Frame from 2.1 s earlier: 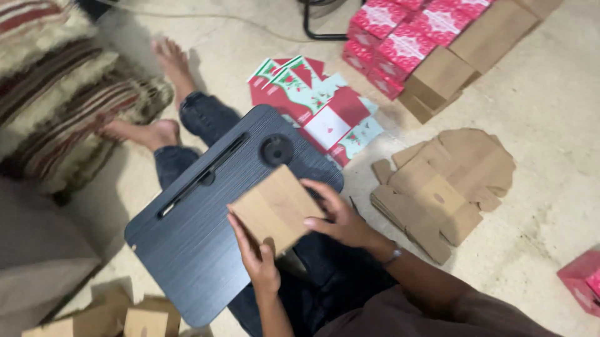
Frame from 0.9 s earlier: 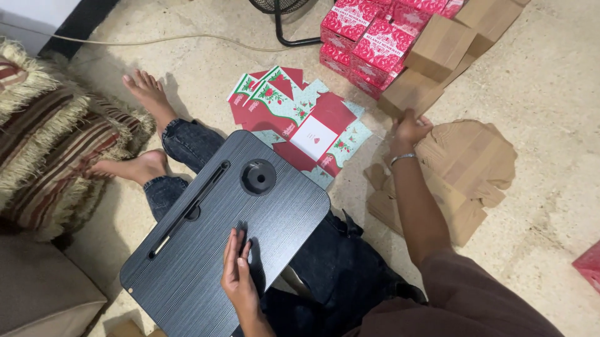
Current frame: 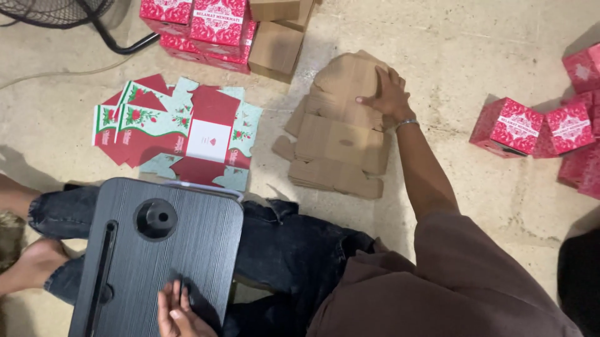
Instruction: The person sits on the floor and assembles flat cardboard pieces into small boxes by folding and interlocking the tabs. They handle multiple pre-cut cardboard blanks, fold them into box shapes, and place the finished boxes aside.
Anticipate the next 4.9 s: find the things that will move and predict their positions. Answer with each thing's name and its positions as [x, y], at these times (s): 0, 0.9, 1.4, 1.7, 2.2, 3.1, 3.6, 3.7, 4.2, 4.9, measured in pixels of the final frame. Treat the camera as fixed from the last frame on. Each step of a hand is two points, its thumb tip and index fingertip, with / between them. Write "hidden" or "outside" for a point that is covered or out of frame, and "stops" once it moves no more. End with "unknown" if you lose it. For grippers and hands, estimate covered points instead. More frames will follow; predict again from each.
brown cardboard box blank with lid and tabs: [343, 126] [340, 127] [343, 125] [317, 183] outside outside outside [185, 334] outside outside
left hand: [173, 313]/[160, 296] [183, 310]/[161, 306] [158, 330]/[150, 313] [186, 320]/[163, 305] outside outside outside outside outside outside
right hand: [355, 102]/[376, 68] [351, 105]/[376, 50] [367, 77]/[380, 74] [279, 190]/[289, 191] outside outside outside outside outside outside

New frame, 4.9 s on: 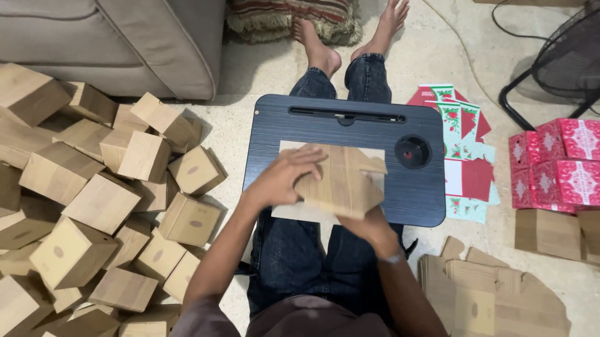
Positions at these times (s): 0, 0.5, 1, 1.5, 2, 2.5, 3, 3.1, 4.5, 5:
brown cardboard box blank with lid and tabs: [333, 183] [336, 185] [330, 182] [340, 153] [341, 129] [347, 137] [339, 140] [339, 139] [322, 175] [321, 175]
left hand: [299, 195]/[319, 181] [306, 222]/[322, 192] [325, 144]/[322, 133] [325, 222]/[331, 171] [322, 182]/[334, 174] [322, 180]/[318, 189] [323, 204]/[331, 186] [329, 212]/[330, 189] [347, 192]/[355, 175] [333, 144]/[340, 132]
right hand: [320, 201]/[331, 189] [322, 181]/[327, 156] [415, 152]/[408, 123] [336, 228]/[320, 201] [350, 183]/[341, 160] [337, 213]/[339, 189] [322, 220]/[328, 188] [325, 222]/[328, 188] [366, 181]/[370, 169] [354, 155]/[385, 129]

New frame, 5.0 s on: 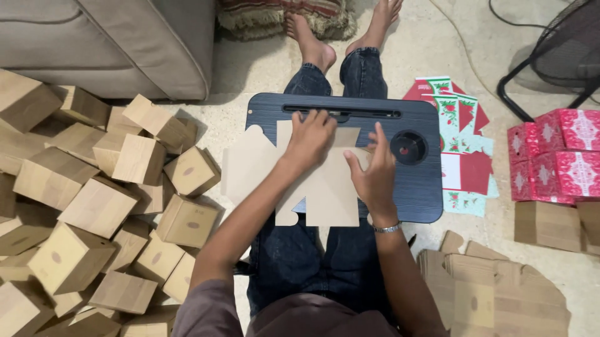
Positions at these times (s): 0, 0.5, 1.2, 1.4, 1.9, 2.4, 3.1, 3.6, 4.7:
left hand: [326, 141]/[332, 129] [326, 179]/[329, 167] [293, 163]/[293, 156] [289, 177]/[293, 164] [259, 148]/[259, 146] [262, 233]/[260, 175] [259, 196]/[258, 168] [279, 202]/[270, 182] [302, 192]/[304, 174]
right hand: [346, 152]/[377, 125] [331, 175]/[339, 156] [292, 168]/[322, 129] [290, 176]/[299, 150] [289, 168]/[275, 135] [283, 170]/[270, 154] [266, 202]/[263, 155] [315, 229]/[293, 194] [344, 198]/[338, 178]

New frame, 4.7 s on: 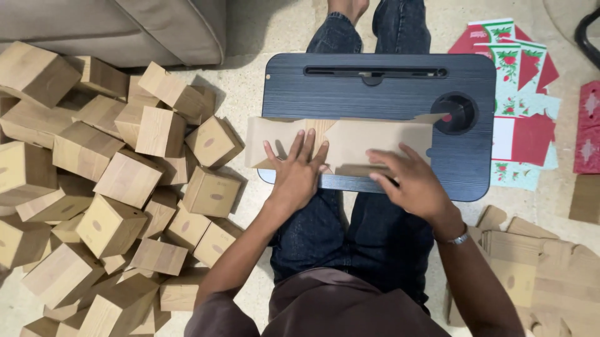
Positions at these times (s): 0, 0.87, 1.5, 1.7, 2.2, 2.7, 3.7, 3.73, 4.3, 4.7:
brown cardboard box blank with lid and tabs: [345, 146] [329, 151] [338, 146] [337, 151] [326, 146] [318, 141] [313, 145] [313, 144] [319, 137] [353, 104]
left hand: [326, 168]/[328, 148] [320, 168]/[311, 142] [354, 173]/[343, 158] [356, 171]/[356, 161] [357, 162]/[363, 148] [351, 166]/[360, 153] [322, 171]/[331, 171] [321, 171]/[330, 170] [335, 174]/[352, 170] [302, 166]/[306, 154]
right hand: [371, 175]/[365, 153] [396, 216]/[385, 182] [403, 180]/[411, 181] [391, 174]/[401, 176] [373, 160]/[374, 151] [356, 169]/[367, 170] [355, 168]/[363, 175] [354, 169]/[362, 174] [348, 172]/[354, 171] [343, 224]/[334, 204]

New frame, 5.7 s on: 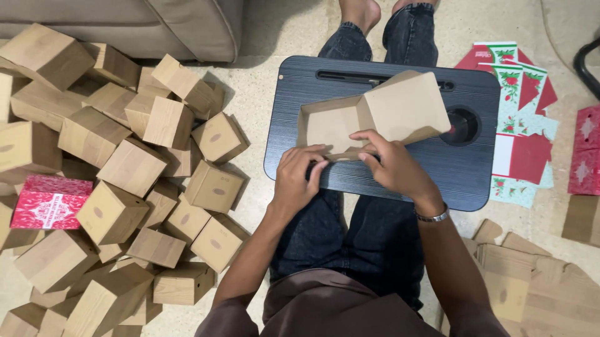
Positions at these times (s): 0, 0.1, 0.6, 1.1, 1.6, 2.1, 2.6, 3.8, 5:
brown cardboard box blank with lid and tabs: [366, 120] [363, 119] [362, 122] [361, 122] [369, 115] [370, 113] [365, 110] [353, 130] [364, 135]
left hand: [328, 161]/[324, 162] [327, 160]/[322, 160] [330, 159]/[330, 161] [326, 162]/[330, 159] [334, 159]/[337, 149] [343, 156]/[345, 153] [342, 160]/[344, 152] [337, 72]/[346, 69] [341, 136]/[325, 119]
right hand: [363, 158]/[351, 140] [362, 160]/[350, 142] [358, 161]/[353, 155] [361, 153]/[358, 151] [372, 142]/[369, 142] [362, 145]/[357, 142] [349, 164]/[346, 147] [400, 84]/[405, 42] [394, 119]/[395, 89]

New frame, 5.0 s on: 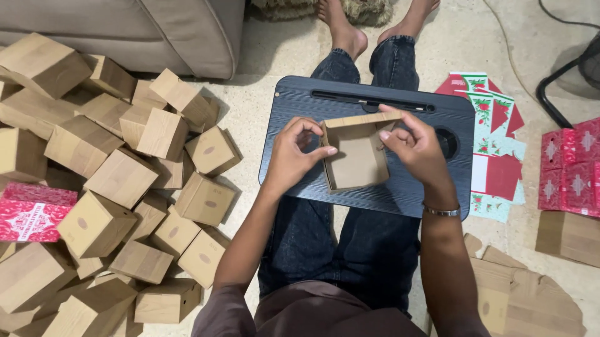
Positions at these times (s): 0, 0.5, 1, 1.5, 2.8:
left hand: [337, 150]/[321, 134] [331, 166]/[319, 150] [334, 166]/[319, 152] [333, 162]/[315, 149] [333, 179]/[342, 165]
right hand: [384, 136]/[385, 109] [390, 147]/[386, 116] [390, 152]/[387, 122] [386, 156]/[384, 127] [368, 181]/[365, 157]

